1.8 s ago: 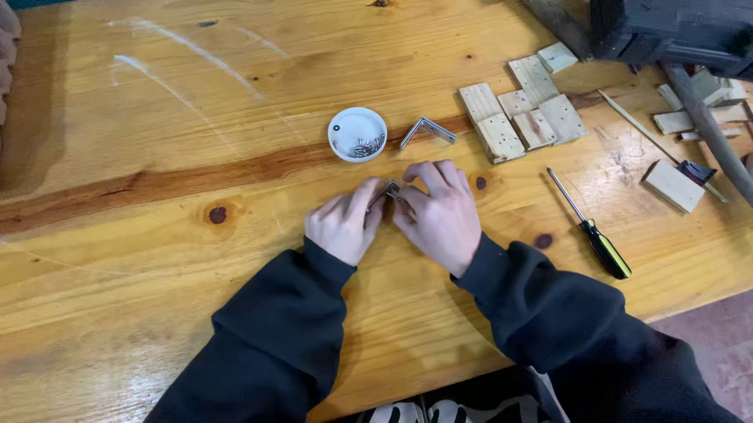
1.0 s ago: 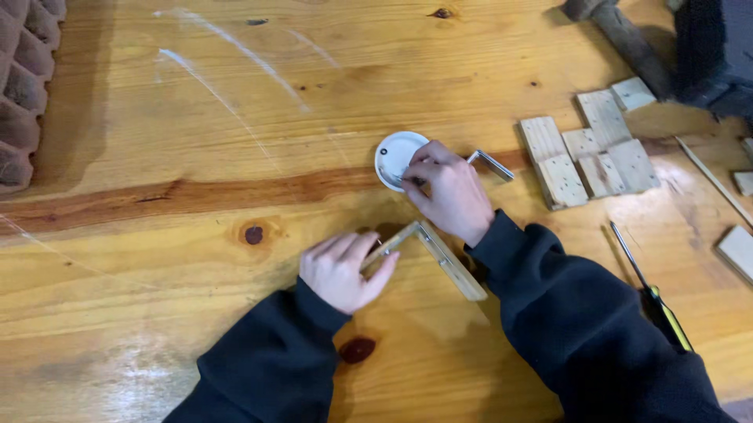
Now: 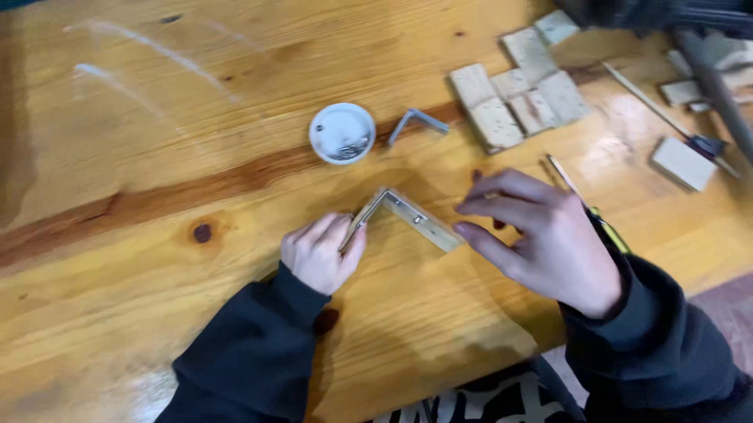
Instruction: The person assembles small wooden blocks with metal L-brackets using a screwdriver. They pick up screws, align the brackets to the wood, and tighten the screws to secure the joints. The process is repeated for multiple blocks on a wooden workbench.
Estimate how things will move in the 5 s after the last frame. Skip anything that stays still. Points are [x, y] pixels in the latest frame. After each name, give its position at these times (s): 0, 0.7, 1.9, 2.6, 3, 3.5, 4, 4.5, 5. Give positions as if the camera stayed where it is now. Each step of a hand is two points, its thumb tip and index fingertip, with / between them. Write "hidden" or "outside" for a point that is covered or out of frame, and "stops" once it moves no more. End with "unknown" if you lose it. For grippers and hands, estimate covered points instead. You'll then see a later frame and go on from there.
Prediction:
black and yellow screwdriver: [594, 213] [596, 216] [490, 283] [493, 278] [495, 276] [496, 276] [489, 275] stops
wooden block with drilled holes: [361, 220] [426, 219] stops
wooden block with drilled holes: [424, 221] [485, 226] [500, 229] stops
metal L-bracket: [386, 193] [453, 197] [463, 198] stops
small silver screw: [362, 224] [362, 224] [407, 228] stops
left hand: [366, 228]/[358, 221] [442, 229]/[432, 223] [431, 229]/[427, 223] [428, 230]/[423, 223] [428, 229]/[425, 221] [428, 231]/[424, 223] [428, 229]/[426, 219] stops
right hand: [466, 219]/[458, 213] [594, 243]/[613, 219] [504, 296]/[483, 278] [490, 289]/[488, 271] [497, 287]/[494, 271] [495, 290]/[498, 268] [487, 297]/[484, 275] [493, 295]/[493, 270] [490, 289]/[493, 264]

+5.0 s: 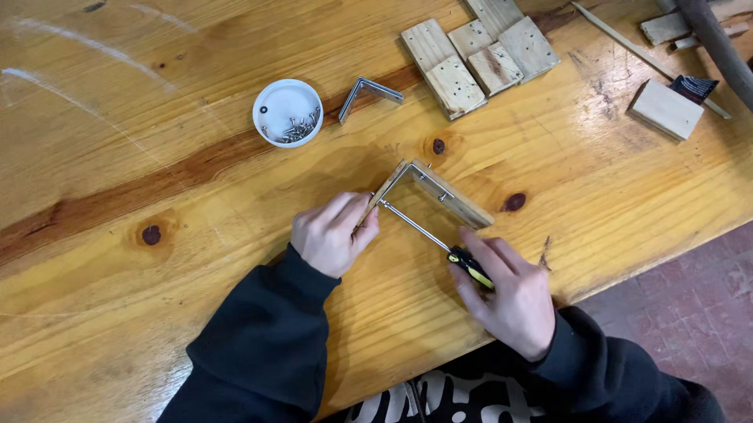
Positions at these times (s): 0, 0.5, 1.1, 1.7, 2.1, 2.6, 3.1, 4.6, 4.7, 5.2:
right hand: [449, 265]/[450, 238] [451, 267]/[451, 250] [462, 266]/[455, 261] [459, 268]/[453, 258] [462, 266]/[456, 266] [461, 263]/[455, 260] [463, 268]/[456, 260] [454, 273]/[460, 251] [462, 270]/[458, 257] [463, 271]/[455, 258]

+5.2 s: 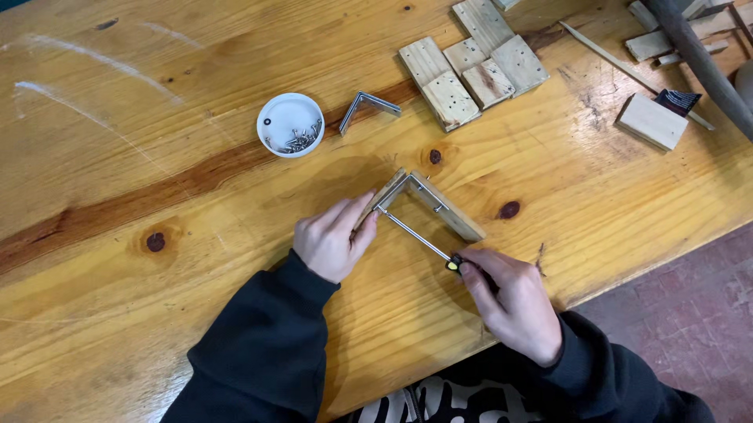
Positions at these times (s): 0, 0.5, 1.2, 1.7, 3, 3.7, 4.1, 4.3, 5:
black and yellow screwdriver: [454, 263] [454, 263] [500, 266] [543, 192] [524, 207] stops
wooden block with drilled holes: [447, 207] [447, 208] [449, 207] [445, 208] hidden [423, 188] [448, 213] [446, 216] [437, 212]
small silver screw: [381, 209] [380, 209] [381, 211] [381, 211] [382, 214] [395, 232] [425, 233] [396, 170] hidden
left hand: [379, 211]/[379, 193] [378, 212]/[377, 196] [379, 212]/[378, 197] [382, 214]/[381, 198] [376, 217]/[377, 200] [378, 218]/[378, 200] [376, 217]/[375, 200] [373, 216]/[375, 199] [366, 211]/[363, 207]
right hand: [461, 276]/[453, 264] [458, 276]/[451, 258] [493, 277]/[497, 259] [530, 204]/[538, 187] [381, 220]/[389, 211] [391, 235]/[398, 236] [425, 240]/[430, 235] [385, 171]/[390, 164] [284, 136]/[284, 133]

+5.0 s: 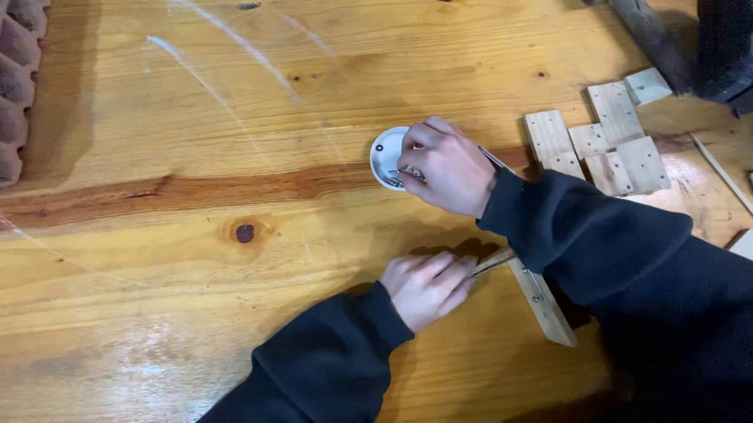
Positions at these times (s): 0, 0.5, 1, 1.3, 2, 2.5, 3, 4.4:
wooden block with drilled holes: [485, 264] [485, 266] [483, 268] [469, 252] [528, 247] [557, 222] [545, 222] [528, 176]
wooden block with drilled holes: [544, 300] [543, 299] [554, 311] [545, 337] [538, 334] stops
metal L-bracket: [516, 258] [520, 256] [525, 265] [509, 298] stops
stack of metal L-brackets: [485, 152] [485, 152] [485, 152] [485, 152] [485, 152] [485, 152] [486, 150] [456, 158]
left hand: [472, 276]/[468, 269] [472, 279]/[474, 273] [472, 287]/[477, 267] [457, 265]/[455, 256] [506, 252]/[506, 235] [524, 186]/[524, 174] [502, 179]/[491, 159] [486, 189]/[468, 182]
right hand: [403, 172]/[404, 169] [503, 225]/[503, 211] [537, 288]/[535, 266] [526, 321]/[525, 303] [574, 271]/[578, 236] [563, 260]/[581, 231] [538, 260]/[558, 238] [540, 210]/[537, 207]

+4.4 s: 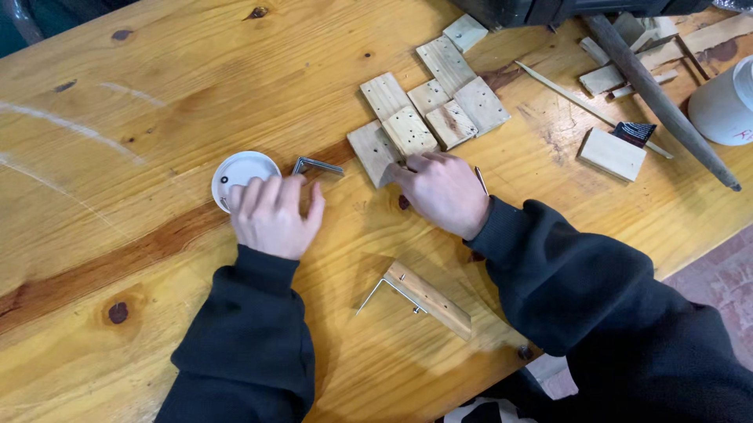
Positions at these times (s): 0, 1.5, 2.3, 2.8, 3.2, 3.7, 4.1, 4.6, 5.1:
black and yellow screwdriver: hidden [490, 234] [378, 266] [384, 267] [390, 264] [399, 253] [402, 250] [394, 251] [396, 248]
wooden block with drilled holes: [428, 300] [371, 230] [289, 227] [284, 227] [293, 225] [294, 215] stops
metal L-bracket: [382, 278] [361, 291] [310, 281] [308, 283] [310, 284] [309, 269] stops
small silver screw: [416, 310] [416, 310] [297, 238] [294, 233] [302, 233] [307, 221] [314, 219] [305, 221] [303, 224]
left hand: [324, 182]/[305, 182] [371, 249]/[370, 232] [296, 242]/[288, 229] [294, 241]/[289, 227] [299, 241]/[294, 220] [298, 235]/[292, 207] stops
right hand: [399, 181]/[398, 178] [493, 254]/[488, 234] [379, 274]/[360, 267] [384, 270]/[363, 264] [390, 268]/[369, 263] [401, 256]/[376, 246] [406, 246]/[385, 245] [395, 257]/[371, 241] [400, 257]/[392, 260]

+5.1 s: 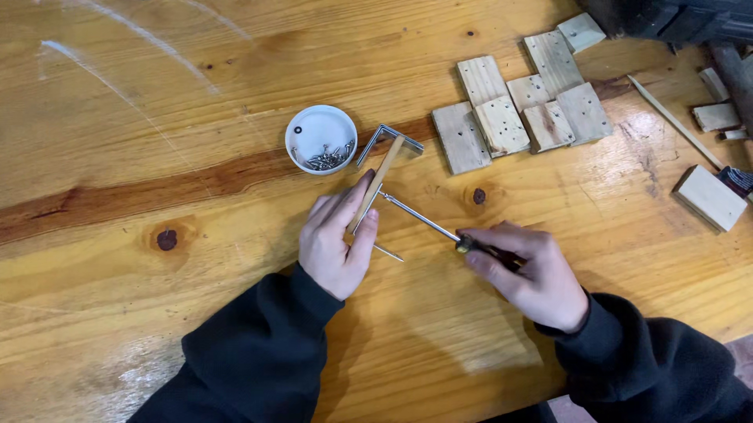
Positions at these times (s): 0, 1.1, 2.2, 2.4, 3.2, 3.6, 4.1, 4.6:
right hand: [474, 254]/[463, 255] [465, 259]/[457, 234] [474, 264]/[459, 267] [473, 268]/[459, 268] [477, 250]/[457, 257] [466, 262]/[455, 255] [469, 261]/[454, 256] [462, 260]/[461, 244]

